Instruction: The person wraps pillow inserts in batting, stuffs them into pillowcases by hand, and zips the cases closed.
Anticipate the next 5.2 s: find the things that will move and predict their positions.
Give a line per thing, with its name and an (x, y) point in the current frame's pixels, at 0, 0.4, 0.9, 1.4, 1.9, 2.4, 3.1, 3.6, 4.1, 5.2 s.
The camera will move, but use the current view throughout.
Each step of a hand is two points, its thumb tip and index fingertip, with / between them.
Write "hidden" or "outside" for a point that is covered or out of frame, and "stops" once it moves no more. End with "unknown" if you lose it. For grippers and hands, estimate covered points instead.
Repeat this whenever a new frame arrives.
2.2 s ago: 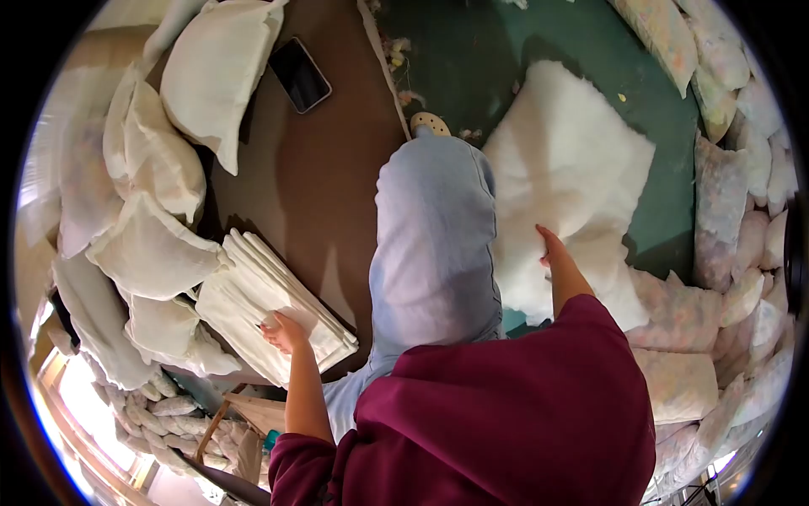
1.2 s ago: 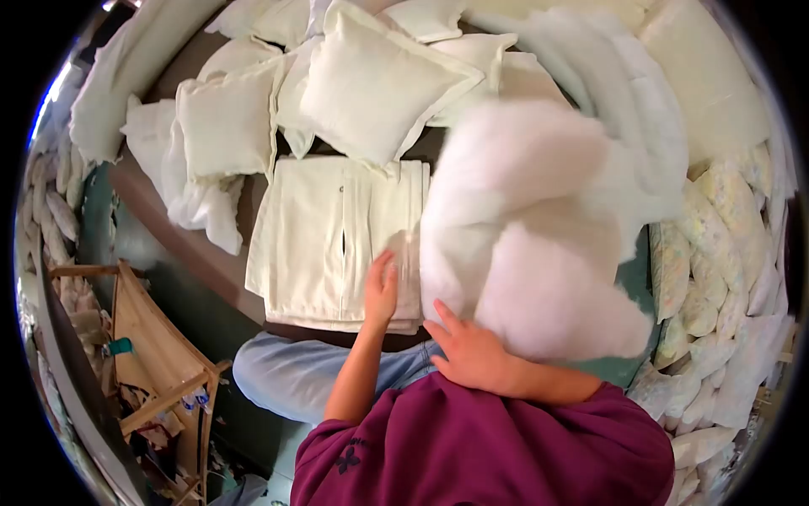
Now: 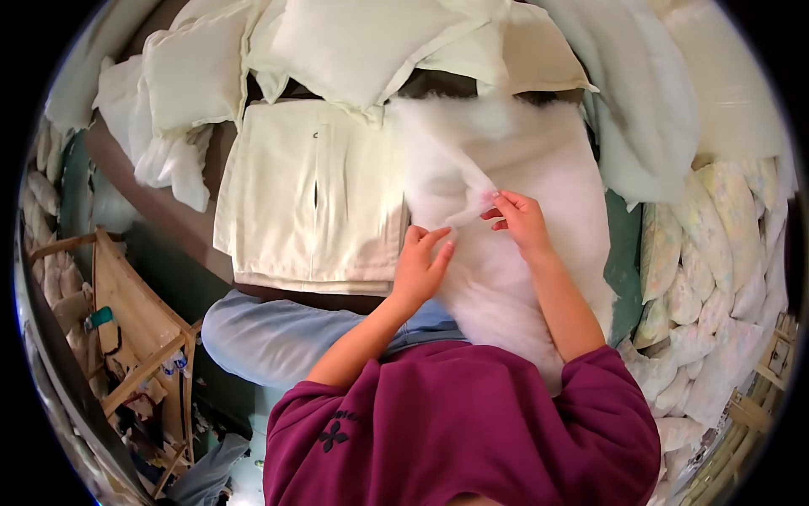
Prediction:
large white batting sheet: (508, 228) (516, 240) (535, 235) (649, 310) (490, 121) (388, 203) (372, 204) (381, 204) (396, 198) (347, 227)
left hand: (450, 245)/(446, 232) (457, 252)/(420, 232) (458, 215)/(461, 191) (557, 384)/(568, 387) (320, 265)/(301, 247) (254, 276)/(207, 281) (274, 276)/(240, 266) (236, 252)/(225, 246) (175, 293)/(173, 296) (175, 272)/(172, 276)
right hand: (495, 194)/(484, 196) (618, 178)/(609, 167) (573, 380)/(574, 360) (743, 237)/(752, 224) (314, 282)/(282, 278) outside (389, 402)/(349, 408) (496, 99)/(513, 104) (610, 162)/(605, 159) (450, 233)/(445, 196)

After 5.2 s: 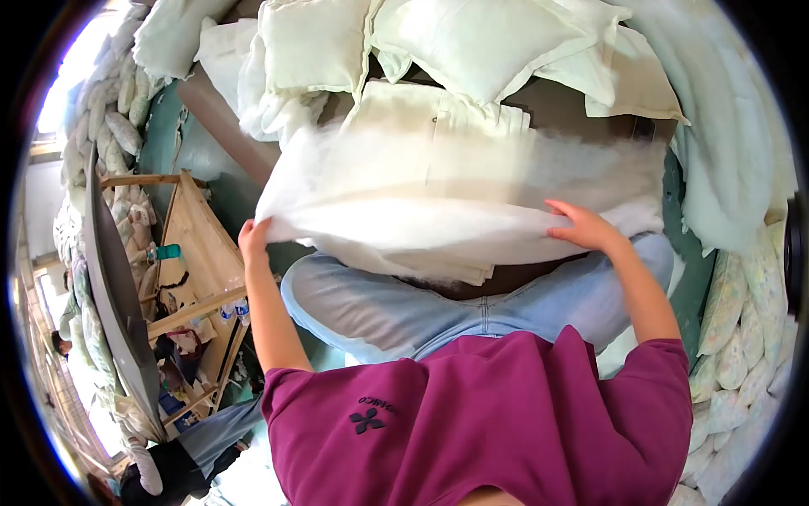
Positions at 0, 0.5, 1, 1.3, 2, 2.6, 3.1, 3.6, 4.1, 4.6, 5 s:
large white batting sheet: (455, 209) (465, 218) (472, 234) (457, 234) (457, 222) (383, 209) (377, 210) (377, 209) (521, 197) (479, 198) (467, 235)
smaller white batting piece: hidden hidden hidden hidden hidden (694, 184) (653, 148) (637, 149) stops
left hand: (269, 218)/(264, 222) (463, 294)/(475, 252) (473, 259)/(487, 219) (469, 237)/(472, 231) (478, 207)/(467, 209) (472, 197)/(466, 194) (475, 196)/(467, 193) (481, 189)/(475, 170) (518, 214)/(517, 176) (389, 190)/(394, 174) (376, 219)/(380, 197)
right hand: (550, 234)/(549, 199) (466, 140)/(471, 112) (502, 234)/(491, 241) (487, 238)/(494, 195) (490, 264)/(492, 269) (763, 184)/(766, 170) (620, 105)/(611, 98) (535, 183)/(531, 161) (566, 194)/(561, 165) (602, 169)/(623, 139) (543, 213)/(539, 178)

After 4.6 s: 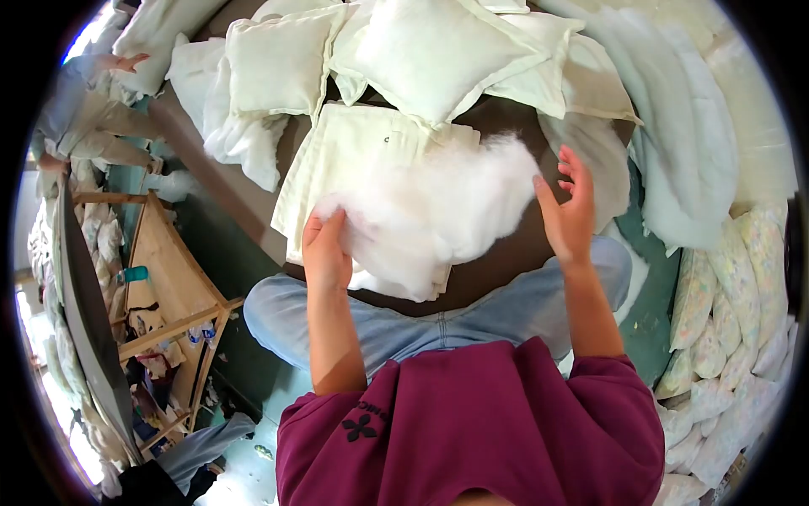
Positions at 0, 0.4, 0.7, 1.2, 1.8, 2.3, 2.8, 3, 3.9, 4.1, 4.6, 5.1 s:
large white batting sheet: (423, 215) (409, 251) (435, 224) (377, 207) (331, 194) (298, 203) (392, 168) (401, 171) (391, 162) (396, 159) (390, 150) (382, 160)
left hand: (338, 211)/(343, 195) (324, 238)/(328, 217) (248, 232)/(251, 219) (237, 218)/(240, 208) (339, 335)/(342, 328) (314, 327)/(293, 316) (341, 175)/(350, 174) (360, 156)/(370, 155) (307, 219)/(290, 221) (357, 269)/(354, 265) (379, 263)/(388, 257) (300, 261)/(282, 251)
right hand: (544, 180)/(565, 148) (488, 226)/(485, 193) (662, 214)/(657, 177) (708, 223)/(691, 194) (290, 37)/(297, 29) (297, 110)/(304, 92) (519, 233)/(531, 219) (504, 245)/(503, 240) (519, 237)/(528, 225) (490, 273)/(486, 261) (492, 275)/(486, 273) (486, 290)/(479, 275)

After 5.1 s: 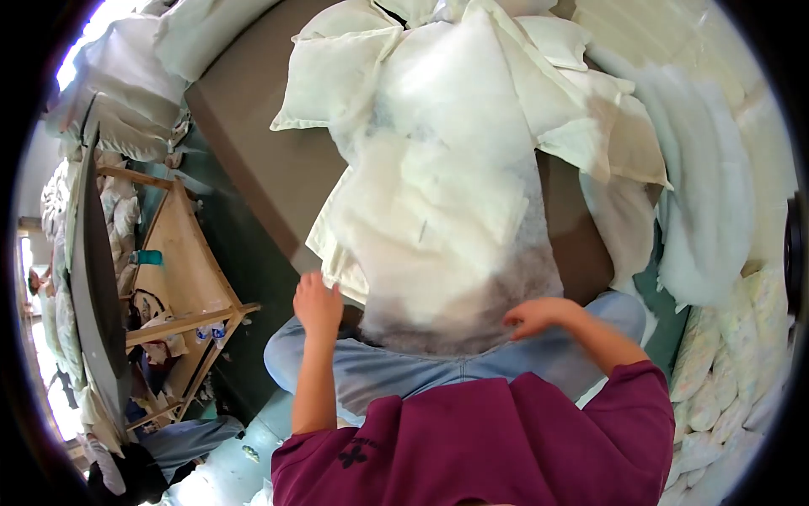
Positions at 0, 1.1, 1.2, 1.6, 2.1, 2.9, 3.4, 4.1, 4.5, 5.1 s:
large white batting sheet: (442, 209) (418, 143) (421, 151) (436, 144) (436, 144) (436, 144) (436, 144) (425, 125) (457, 145) (451, 264)
pillow insert with multicolored filling: hidden outside outside (468, 265) (468, 274) (457, 289) (460, 265) (456, 264) (456, 264) (455, 286)
left hand: (339, 289)/(321, 276) (420, 230)/(396, 205) (419, 229)/(395, 204) (387, 233)/(389, 225) (461, 288)/(453, 281) (434, 291)/(425, 250) (456, 247)/(434, 219) (349, 131)/(326, 114) (308, 182)/(306, 173) (389, 357)/(391, 342)

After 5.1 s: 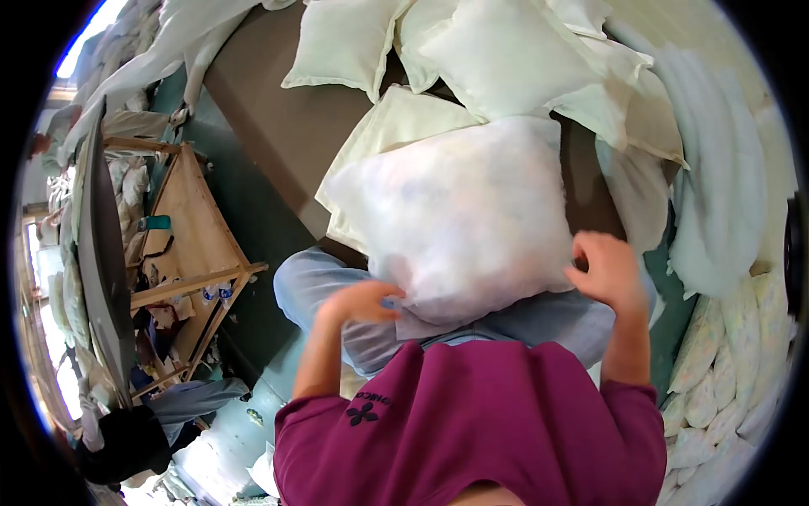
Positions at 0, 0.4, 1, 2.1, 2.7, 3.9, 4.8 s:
large white batting sheet: (461, 215) (458, 203) (520, 206) (506, 220) (513, 219) (434, 199) (469, 228)
pillow insert with multicolored filling: (465, 240) (459, 235) (517, 234) (510, 250) (521, 246) (544, 196) (526, 187)
cream zippered pillowcase: (386, 130) (386, 130) (386, 130) (386, 130) (386, 130) (372, 179) (352, 142)
left hand: (395, 311)/(397, 296) (355, 191)/(352, 164) (517, 241)/(482, 195) (505, 252)/(470, 204) (526, 236)/(502, 194) (425, 177)/(423, 166) (422, 195)/(421, 176)
right hand: (576, 269)/(581, 256) (442, 265)/(446, 224) (511, 262)/(504, 249) (530, 216)/(546, 200) (521, 194)/(553, 183) (474, 202)/(465, 173) (426, 152)/(434, 139)

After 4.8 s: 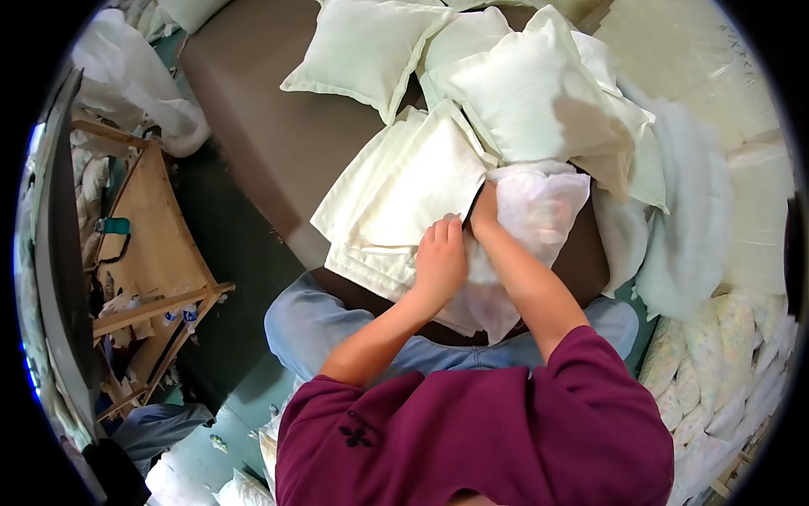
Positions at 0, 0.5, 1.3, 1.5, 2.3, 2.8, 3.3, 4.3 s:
large white batting sheet: (483, 268) (479, 264) (459, 278) (452, 269) (473, 273) (433, 265) (498, 293) (568, 314)
pillow insert with multicolored filling: (531, 228) (523, 251) (520, 261) (511, 272) (519, 287) (499, 262) (568, 285) (549, 252)
cream zippered pillowcase: (423, 183) (437, 181) (449, 193) (463, 189) (587, 290) (562, 309) (579, 299) (614, 277)
left hand: (456, 239)/(458, 220) (443, 251)/(448, 240) (445, 298)/(429, 282) (484, 321)/(469, 298) (549, 255)/(559, 241) (413, 328)/(411, 308) (459, 335)/(473, 311) (543, 290)/(539, 285)
right hand: (449, 189)/(454, 175) (518, 206)/(527, 158) (561, 220)/(558, 183) (553, 252)/(562, 235) (609, 297)/(600, 301) (520, 144)/(508, 158) (598, 224)/(587, 213) (564, 209)/(560, 199)

